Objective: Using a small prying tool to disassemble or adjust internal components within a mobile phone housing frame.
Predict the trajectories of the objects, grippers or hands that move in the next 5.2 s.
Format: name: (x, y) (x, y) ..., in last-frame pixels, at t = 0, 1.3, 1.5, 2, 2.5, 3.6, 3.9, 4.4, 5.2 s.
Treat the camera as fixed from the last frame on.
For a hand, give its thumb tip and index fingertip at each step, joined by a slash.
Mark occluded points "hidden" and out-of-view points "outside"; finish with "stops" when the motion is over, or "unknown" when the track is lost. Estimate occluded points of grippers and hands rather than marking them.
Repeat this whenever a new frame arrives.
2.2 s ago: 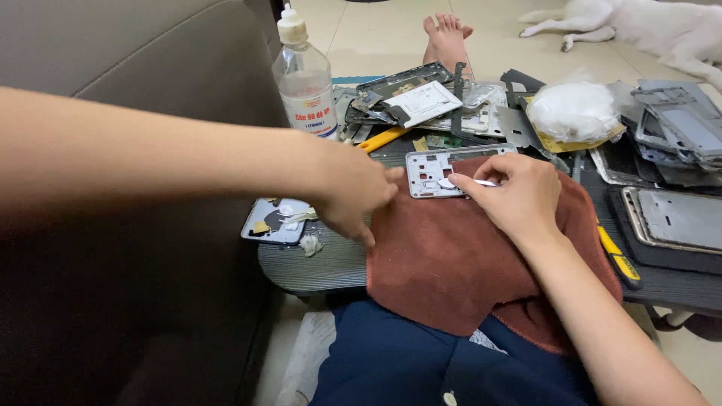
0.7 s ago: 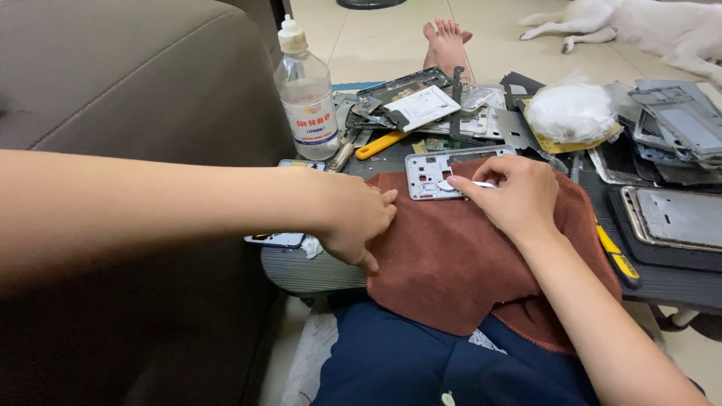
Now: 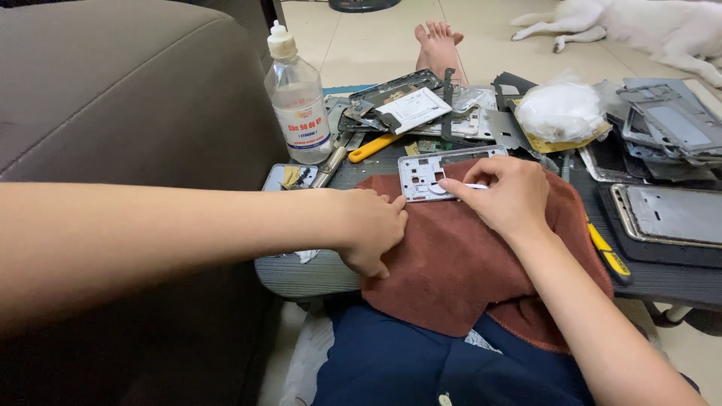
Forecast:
left hand: (380, 275)/(396, 217) (363, 262)/(392, 210) (365, 259)/(390, 208) (373, 263)/(398, 207) (357, 257)/(382, 206) (354, 254)/(377, 205) (322, 234)/(348, 190) (348, 236)/(368, 196) (385, 275)/(405, 218)

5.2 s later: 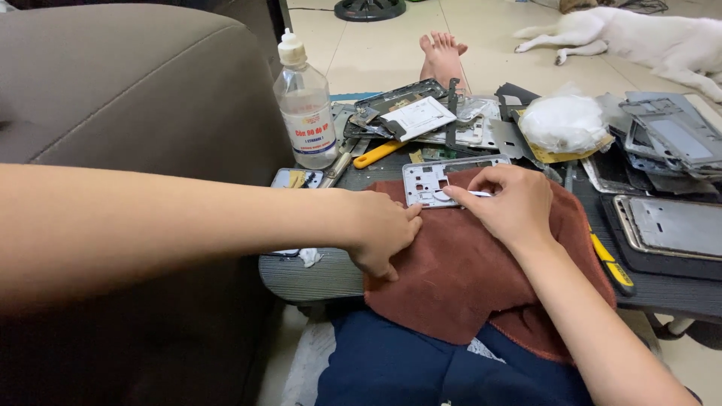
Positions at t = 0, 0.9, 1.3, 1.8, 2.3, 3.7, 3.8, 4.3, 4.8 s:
small metal prying tool: (475, 194) (475, 195) (477, 195) (478, 192) (482, 188) (485, 181) stops
left hand: (391, 277)/(410, 222) (385, 268)/(407, 220) (396, 250)/(409, 219) (375, 267)/(389, 214) (408, 247)/(393, 217) (418, 233)/(400, 206) (419, 233)/(403, 207) (416, 223)/(396, 198) (418, 233)/(394, 209)
right hand: (452, 193)/(472, 193) (453, 193)/(472, 194) (456, 194)/(475, 195) (452, 192)/(473, 193) (458, 183)/(479, 190) (465, 180)/(485, 186) stops

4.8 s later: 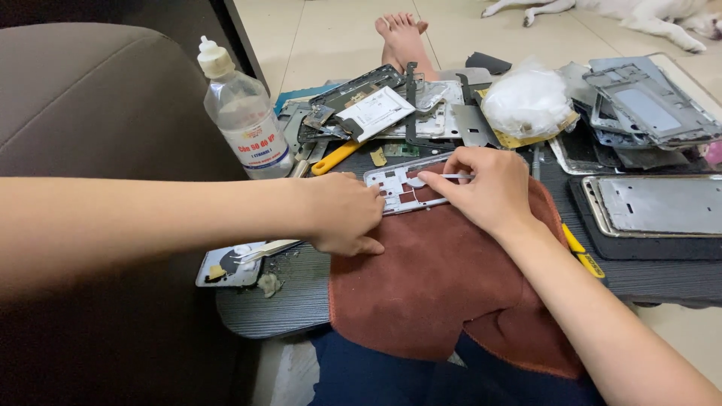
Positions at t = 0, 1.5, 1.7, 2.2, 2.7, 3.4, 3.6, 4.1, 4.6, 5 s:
small metal prying tool: (449, 177) (451, 181) (451, 181) (451, 181) (448, 175) (443, 168) (433, 177) (429, 176) stops
left hand: (382, 244)/(357, 218) (369, 246)/(338, 221) (387, 254)/(357, 224) (358, 226)/(333, 197) (374, 241)/(365, 208) (375, 264)/(379, 209) (366, 258)/(377, 207) (381, 232)/(372, 199) (363, 198)/(360, 166) (350, 189)/(350, 154)
right hand: (428, 177)/(450, 181) (428, 183)/(452, 185) (428, 183)/(452, 184) (429, 184)/(452, 185) (425, 176)/(450, 181) (414, 174)/(437, 174) stops

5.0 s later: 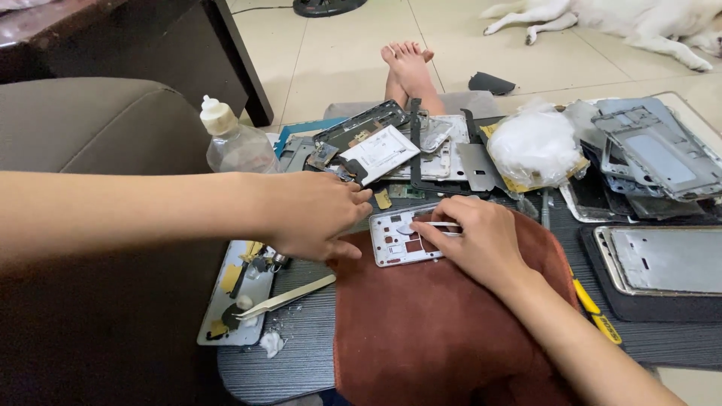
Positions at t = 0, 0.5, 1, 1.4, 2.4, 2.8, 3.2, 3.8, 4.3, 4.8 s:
small metal prying tool: (437, 224) (437, 228) (440, 232) (440, 234) (436, 236) (437, 233) (429, 244) (422, 244) (435, 232) (436, 234)
left hand: (357, 254)/(357, 208) (368, 276)/(364, 232) (363, 318)/(358, 269) (336, 302)/(330, 250) (356, 327)/(348, 275) (387, 320)/(365, 283) (370, 355)/(372, 278) (361, 357)/(379, 280) stops
right hand: (417, 225)/(440, 226) (417, 231)/(438, 232) (421, 236)/(441, 237) (421, 237)/(440, 239) (421, 239)/(440, 239) (418, 234)/(439, 235) (402, 246)/(428, 246) (393, 250)/(423, 242) (412, 239)/(427, 231) (417, 238)/(430, 232)

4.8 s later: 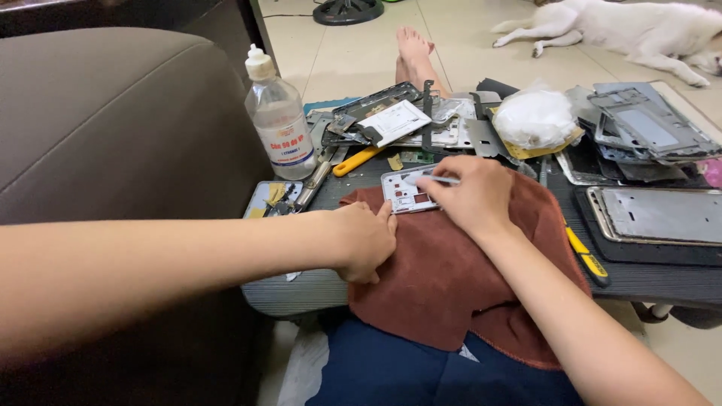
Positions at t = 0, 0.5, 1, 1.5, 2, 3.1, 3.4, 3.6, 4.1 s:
small metal prying tool: (441, 179) (448, 156) (444, 161) (430, 188) (431, 190) (439, 184) stops
left hand: (369, 277)/(388, 221) (431, 243)/(402, 197) (441, 209)/(398, 163) (438, 219)/(401, 177) stops
right hand: (424, 183)/(436, 178) (443, 155)/(448, 161) (439, 162)/(439, 161) (428, 188)/(430, 186) (428, 192)/(428, 187) (423, 185)/(438, 181) (424, 188)/(439, 182) (428, 180)/(442, 177) (424, 185)/(437, 182)

